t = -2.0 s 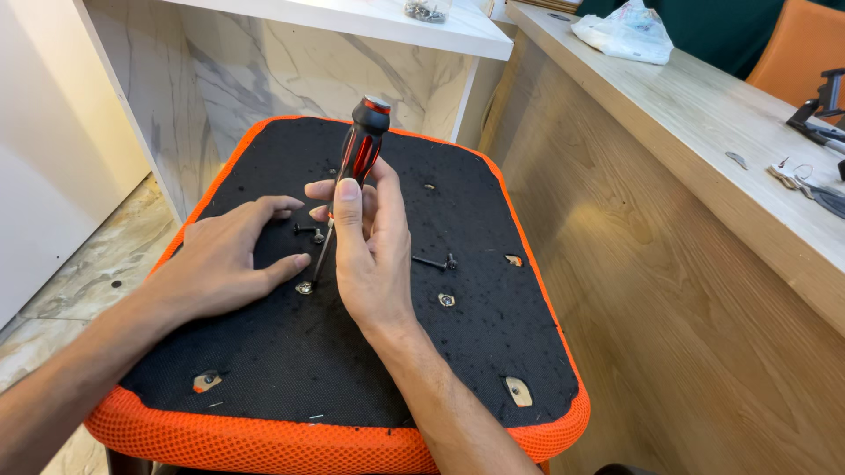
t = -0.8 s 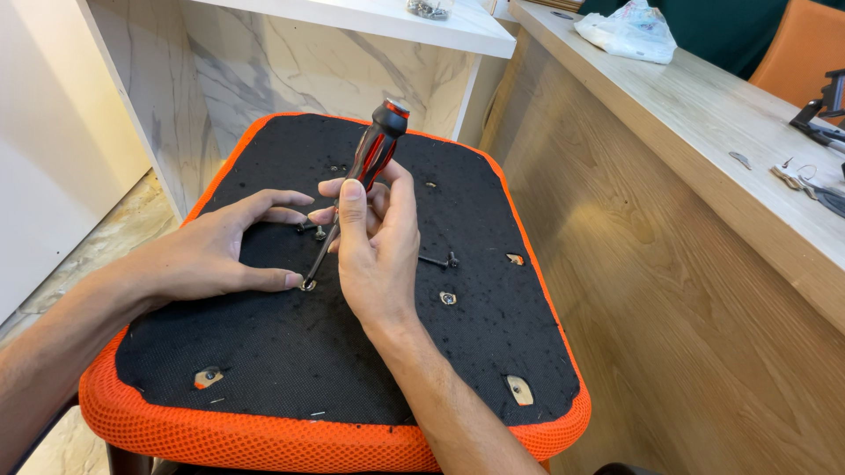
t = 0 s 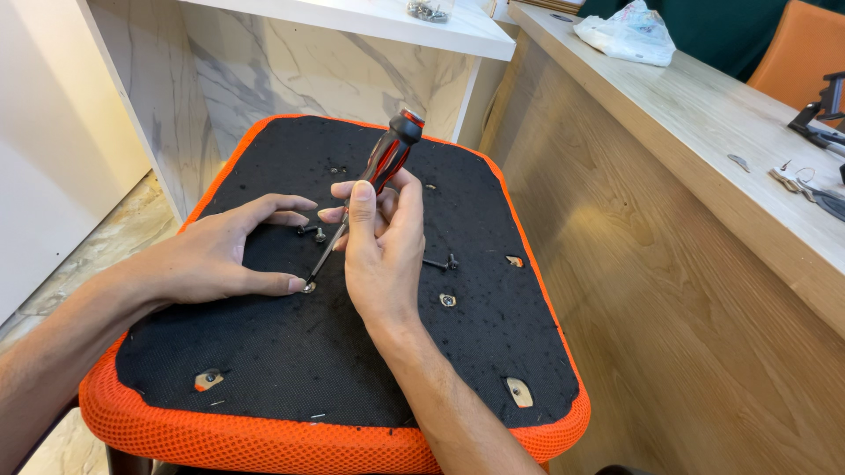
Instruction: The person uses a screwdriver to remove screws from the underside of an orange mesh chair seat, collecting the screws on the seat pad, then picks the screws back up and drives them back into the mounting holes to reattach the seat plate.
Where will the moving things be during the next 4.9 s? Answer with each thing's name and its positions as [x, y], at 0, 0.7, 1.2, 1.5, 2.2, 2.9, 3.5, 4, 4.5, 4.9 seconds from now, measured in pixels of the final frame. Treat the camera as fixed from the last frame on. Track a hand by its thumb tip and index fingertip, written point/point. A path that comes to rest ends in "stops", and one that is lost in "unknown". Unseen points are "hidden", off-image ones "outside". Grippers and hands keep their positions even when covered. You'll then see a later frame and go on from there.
red and black screwdriver: [374, 181] [329, 174] [359, 181] [320, 175] [327, 178] [342, 171] [334, 172] [350, 180] [359, 176] [375, 188]
left hand: [308, 289]/[313, 203] [311, 274]/[309, 261] [312, 277]/[310, 263] [312, 278]/[316, 256] [310, 273]/[309, 254] [309, 281]/[305, 267] [316, 278]/[305, 269] stops
right hand: [363, 184]/[367, 166] [323, 192]/[305, 167] [335, 189]/[323, 185] [302, 206]/[302, 201] [299, 206]/[316, 195] [332, 184]/[311, 173] [337, 188]/[312, 170] [354, 187]/[325, 172] [358, 183]/[335, 154] [332, 184]/[332, 184]

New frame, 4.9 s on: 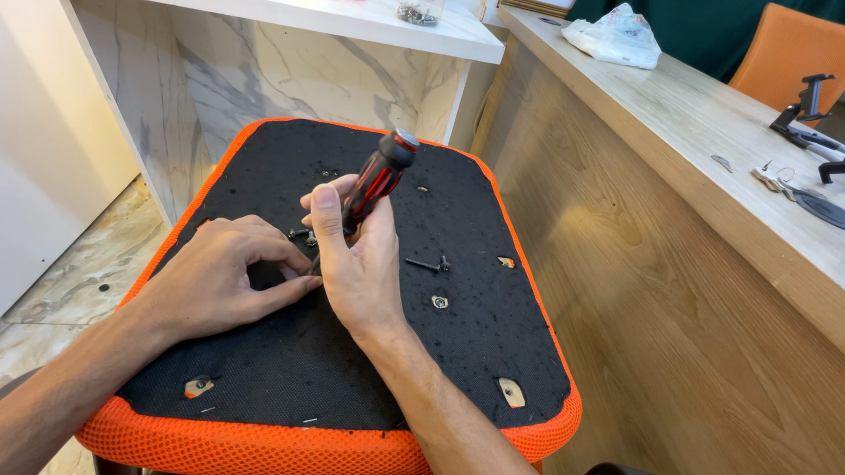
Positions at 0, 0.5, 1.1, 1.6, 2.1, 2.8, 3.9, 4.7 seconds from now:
red and black screwdriver: [366, 194] [323, 189] [357, 184] [358, 179] [369, 204] [341, 183] [358, 176] [320, 177]
left hand: [308, 289]/[301, 278] [308, 286]/[292, 274] [311, 283]/[300, 273] [312, 281]/[299, 272] [273, 228]/[288, 223] [287, 273]/[300, 253] [275, 247]/[280, 200] [290, 267]/[283, 257]
right hand: [322, 191]/[323, 190] [350, 192]/[311, 184] [348, 188]/[326, 180] [342, 183]/[336, 184] [328, 191]/[331, 192] [313, 183]/[328, 184] [342, 166]/[340, 168] [321, 179]/[286, 163]

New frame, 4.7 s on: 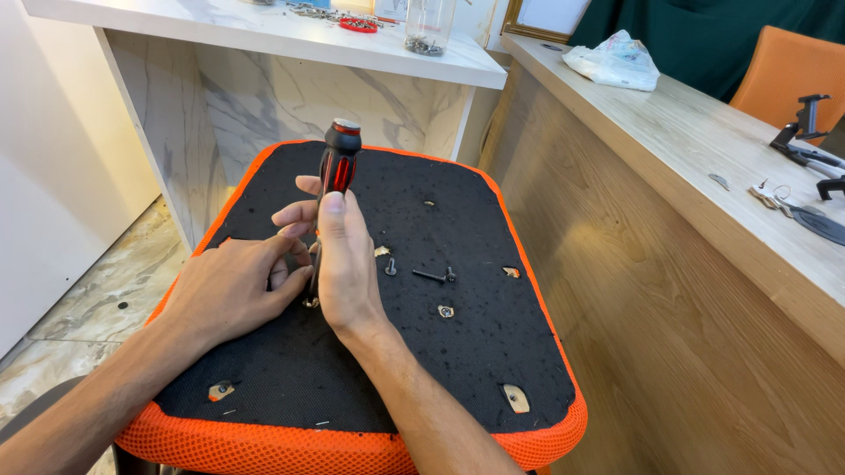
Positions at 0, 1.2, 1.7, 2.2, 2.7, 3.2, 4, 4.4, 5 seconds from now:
red and black screwdriver: [333, 191] [349, 187] [350, 185] [347, 188] [347, 189] [341, 187] [372, 209] [358, 192] [356, 193]
right hand: [334, 193]/[301, 179] [343, 184]/[326, 183] [343, 184]/[330, 182] [351, 187]/[328, 182] [354, 186]/[323, 175] [339, 186]/[321, 171] [338, 193]/[346, 196] stops

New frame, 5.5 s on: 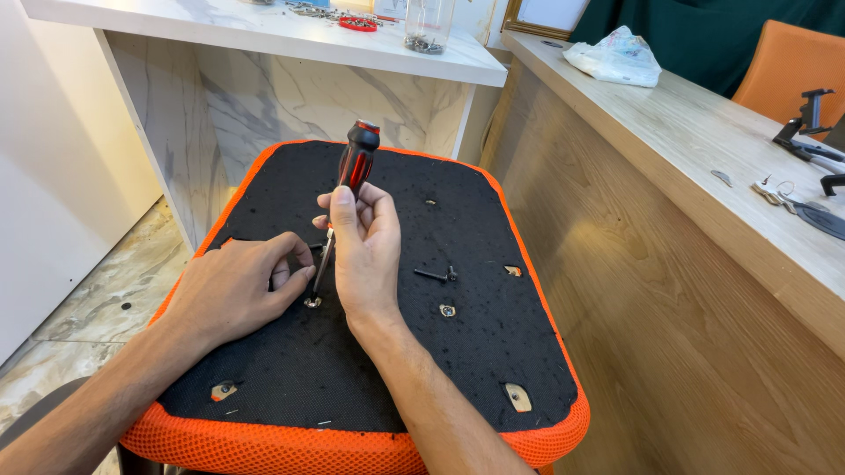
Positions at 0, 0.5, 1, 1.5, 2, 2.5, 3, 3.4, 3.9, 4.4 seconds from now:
red and black screwdriver: [347, 189] [353, 197] [368, 219] [483, 230] [501, 251] [507, 255] [512, 265] [570, 295] [570, 299] [577, 287]
orange mesh chair seat with black underside: [371, 284] [371, 284] [371, 284] [371, 284] [371, 284] [371, 284] [371, 284] [371, 284] [352, 287] [350, 275]
short metal screw: [391, 268] [391, 268] [391, 268] [391, 268] [391, 268] [394, 271] [390, 275] [262, 253] [235, 195] [369, 260]
left hand: [309, 278]/[298, 270] [306, 278]/[299, 270] [332, 290]/[303, 270] [328, 290]/[304, 268] [326, 282]/[318, 243] [397, 290]/[398, 263] [393, 289]/[384, 280] [254, 268]/[250, 260] [222, 189]/[232, 188] [367, 258]/[363, 252]
right hand: [344, 190]/[341, 183] [360, 193]/[336, 189] [378, 204]/[358, 205] [492, 207]/[463, 215] [514, 221]/[488, 232] [514, 227]/[492, 238] [520, 234]/[494, 245] [572, 261]/[544, 275] [583, 262]/[547, 274] [595, 263]/[567, 265]

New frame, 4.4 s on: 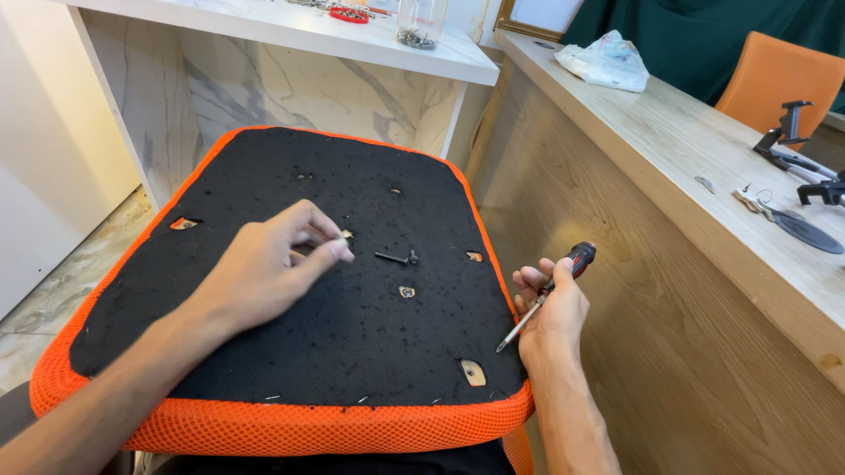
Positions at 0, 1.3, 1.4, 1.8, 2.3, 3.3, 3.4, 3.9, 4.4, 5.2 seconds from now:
red and black screwdriver: [553, 285] [533, 282] [533, 282] [539, 281] [541, 273] [560, 269] [596, 274] [588, 279] [582, 277] [528, 258]
short metal screw: [342, 248] [454, 342] [450, 339] [463, 360] [466, 362] stops
left hand: [341, 247]/[337, 242] [458, 354]/[467, 338] [454, 348]/[466, 321] [468, 372]/[483, 347] [472, 384]/[492, 377] [472, 383]/[482, 348] [476, 383]/[479, 353] [473, 381]/[474, 357] stops
right hand: [570, 261]/[544, 263] [543, 251]/[519, 262] [544, 253]/[520, 262] [550, 252]/[527, 260] [551, 248]/[529, 256] [585, 256]/[561, 237] [615, 272]/[604, 247] [599, 282]/[586, 243] [587, 284]/[577, 243] [533, 269]/[515, 245]

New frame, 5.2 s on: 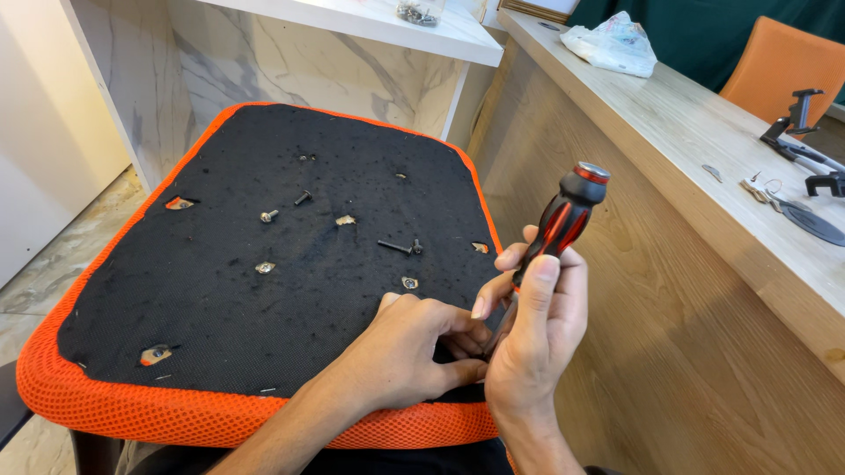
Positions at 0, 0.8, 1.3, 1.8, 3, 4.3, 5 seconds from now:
left hand: [483, 377]/[480, 354] [487, 375]/[473, 352] [485, 375]/[467, 357] [464, 373]/[456, 313] [438, 341]/[449, 315] stops
right hand: [550, 263]/[529, 237] [580, 262]/[523, 224] [569, 261]/[503, 239] [577, 261]/[516, 239] [596, 263]/[526, 233] [587, 257]/[529, 237] [581, 251]/[530, 226]

